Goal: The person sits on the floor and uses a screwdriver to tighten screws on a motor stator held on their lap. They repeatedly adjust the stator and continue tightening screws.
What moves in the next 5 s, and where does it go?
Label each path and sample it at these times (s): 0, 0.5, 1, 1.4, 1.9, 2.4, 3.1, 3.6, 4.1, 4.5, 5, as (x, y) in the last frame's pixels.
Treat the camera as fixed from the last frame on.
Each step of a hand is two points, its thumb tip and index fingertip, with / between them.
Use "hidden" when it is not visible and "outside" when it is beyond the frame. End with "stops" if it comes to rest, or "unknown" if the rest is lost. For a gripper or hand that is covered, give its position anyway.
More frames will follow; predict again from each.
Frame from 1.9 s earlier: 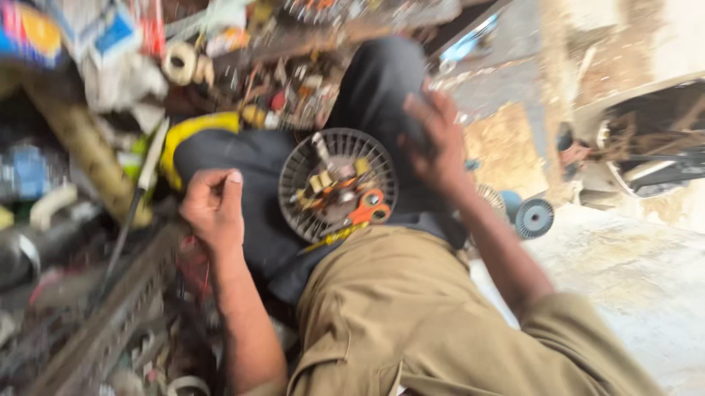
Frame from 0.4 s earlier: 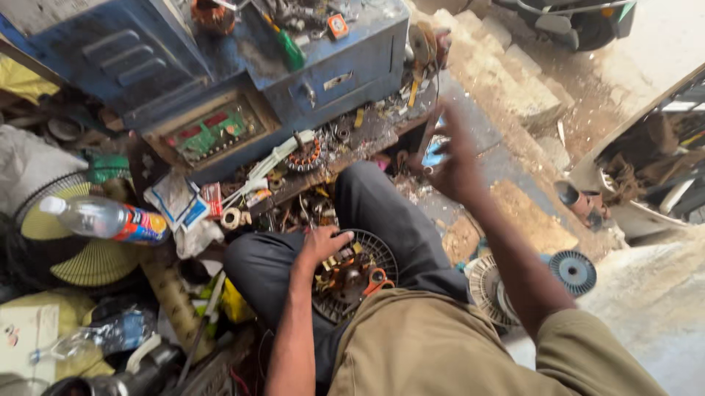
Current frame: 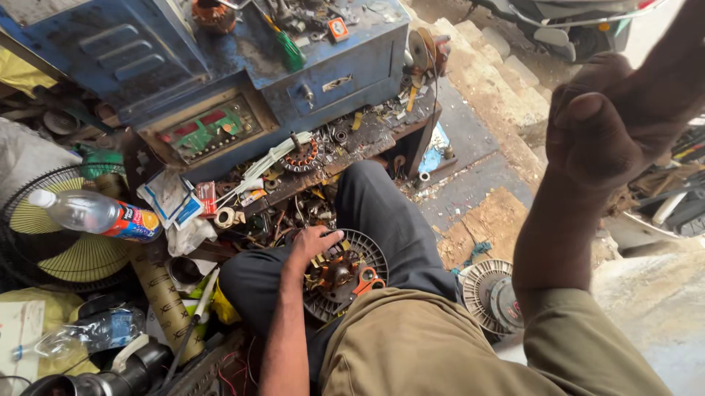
right hand: (578, 95)/outside (372, 176)/(371, 144) (446, 109)/(464, 100) (357, 218)/(369, 178) (351, 225)/(353, 183) (356, 220)/(359, 184) (355, 217)/(360, 184) (355, 213)/(361, 178) (398, 230)/(407, 206) (403, 232)/(416, 231) (433, 277)/(441, 277)

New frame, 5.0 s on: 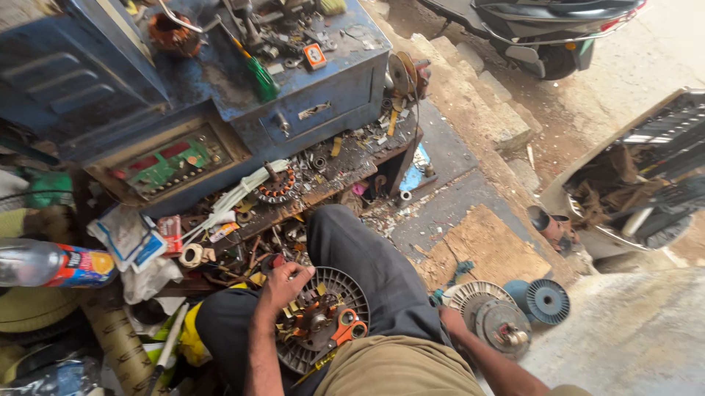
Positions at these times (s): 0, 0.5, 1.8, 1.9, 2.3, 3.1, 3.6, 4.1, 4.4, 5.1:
motor stator on round ribbed base: (317, 318) (317, 323) (309, 319) (306, 318) (313, 300) (309, 301) (313, 306) (331, 340) (329, 321) (330, 322)
thin copper wire: hidden hidden (279, 261) (277, 279) (272, 267) (263, 241) (281, 240) hidden hidden hidden
left hand: (311, 277)/(307, 281) (255, 307)/(256, 302) (292, 293)/(286, 291) (269, 294)/(267, 289) (309, 326)/(305, 322) (321, 321)/(311, 319) (308, 313)/(301, 314) (200, 341)/(192, 333) (294, 306)/(292, 302) (287, 313)/(287, 301)
right hand: (420, 312)/(428, 310) (408, 260)/(414, 257) (316, 306)/(306, 307) (339, 331)/(332, 325) (294, 283)/(284, 282) (274, 280)/(280, 277) (293, 275)/(292, 268) (372, 278)/(368, 249) (398, 325)/(394, 316) (389, 309)/(387, 303)

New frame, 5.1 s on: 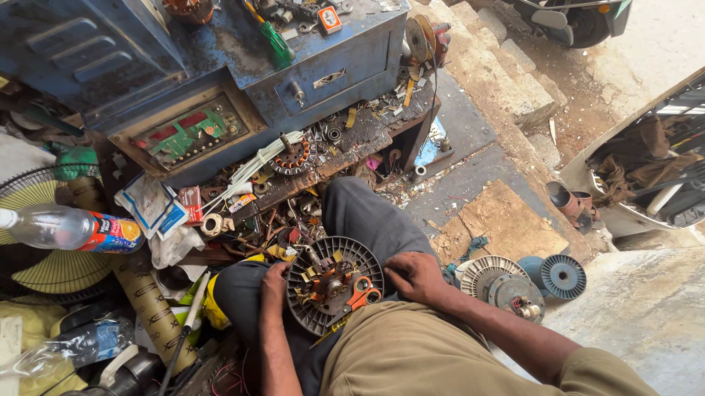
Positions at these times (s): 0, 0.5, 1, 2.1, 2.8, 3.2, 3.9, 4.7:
left hand: (291, 274)/(291, 264) (286, 272)/(292, 266) (289, 274)/(290, 264) (281, 268)/(286, 260) (283, 269)/(287, 262) (283, 270)/(287, 263) (283, 270)/(286, 264) (302, 300)/(299, 292)
right hand: (389, 270)/(387, 264) (387, 272)/(386, 266) (389, 272)/(387, 267) (384, 266)/(382, 261) (385, 269)/(384, 264) (386, 268)/(384, 263) (385, 272)/(383, 267) (324, 246)/(310, 241)

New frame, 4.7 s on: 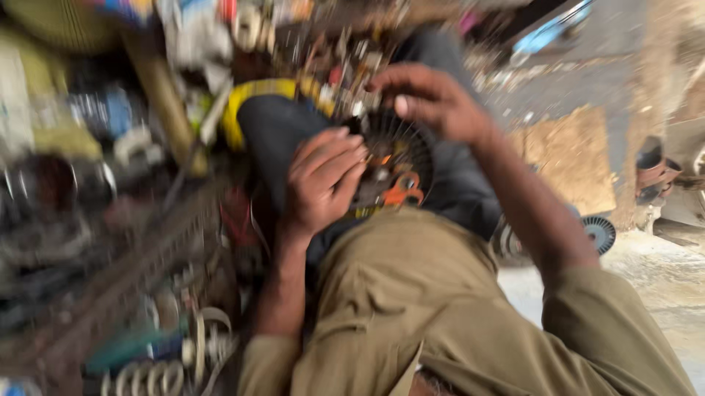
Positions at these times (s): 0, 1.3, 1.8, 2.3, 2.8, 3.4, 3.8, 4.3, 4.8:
motor stator on round ribbed base: (380, 165) (373, 142) (380, 154) (369, 167) (371, 152) (370, 148) (371, 156) stops
left hand: (350, 166)/(351, 156) (367, 169)/(362, 165) (378, 151)/(374, 142) (285, 139)/(283, 141) (313, 126)/(323, 121) (316, 126)/(326, 119) (316, 134)/(327, 129) stops
right hand: (401, 113)/(384, 98) (375, 115)/(380, 109) (397, 198)/(389, 196) (440, 129)/(452, 93) (443, 159)/(443, 128) (407, 93)/(418, 37) (397, 90)/(416, 33) (420, 124)/(423, 93) (427, 122)/(433, 93)

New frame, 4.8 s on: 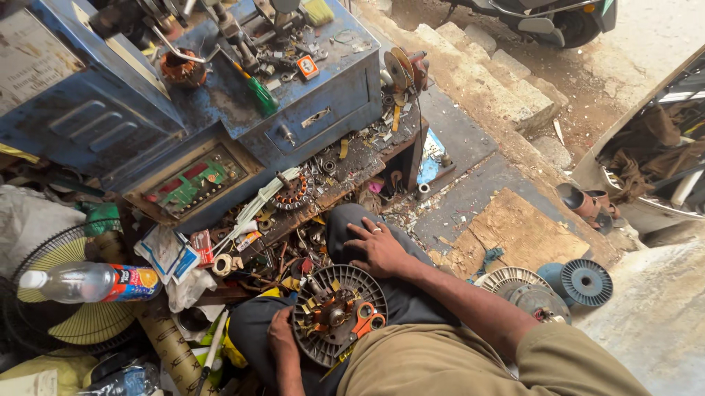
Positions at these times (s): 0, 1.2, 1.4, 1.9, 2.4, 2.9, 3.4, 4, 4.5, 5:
motor stator on round ribbed base: (336, 314) (340, 316) (341, 316) (336, 313) (337, 310) (322, 297) (307, 309) (311, 299) (319, 296) (314, 310)
left hand: (286, 316)/(294, 307) (319, 310)/(315, 306) (314, 311)/(309, 308) (318, 310)/(313, 307) (316, 307)/(311, 302) (301, 284)/(295, 286) (309, 321)/(301, 320) (311, 316)/(307, 315) (303, 310)/(301, 311) (301, 280)/(296, 277)
right hand: (354, 267)/(348, 246) (345, 263)/(337, 236) (339, 255)/(334, 234) (337, 304)/(333, 292) (318, 277)/(307, 276) (324, 266)/(321, 263) (312, 296)/(306, 298) (309, 288)/(307, 287) (347, 306)/(339, 305) (364, 300)/(350, 300)

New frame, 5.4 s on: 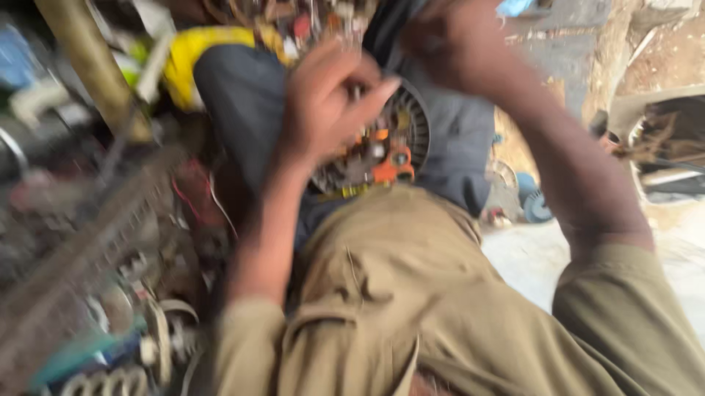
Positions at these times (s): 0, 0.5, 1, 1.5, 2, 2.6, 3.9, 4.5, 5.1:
motor stator on round ribbed base: (374, 141) (385, 129) (402, 112) (366, 138) (394, 176) (394, 176) (383, 166) (380, 163) (381, 160)
left hand: (397, 78)/(379, 73) (394, 116)/(370, 114) (371, 131)/(368, 125) (375, 164)/(377, 155) (372, 171)/(366, 170) (302, 111)/(300, 102) (303, 110)/(303, 103) (300, 108)/(300, 102) (301, 103)/(301, 96)
right hand: (412, 70)/(412, 63) (393, 72)/(391, 64) (399, 79)/(390, 71) (399, 149)/(394, 143) (403, 84)/(402, 79) (425, 135)/(425, 112) (424, 132)/(430, 91) (430, 132)/(438, 95) (432, 127)/(439, 91)

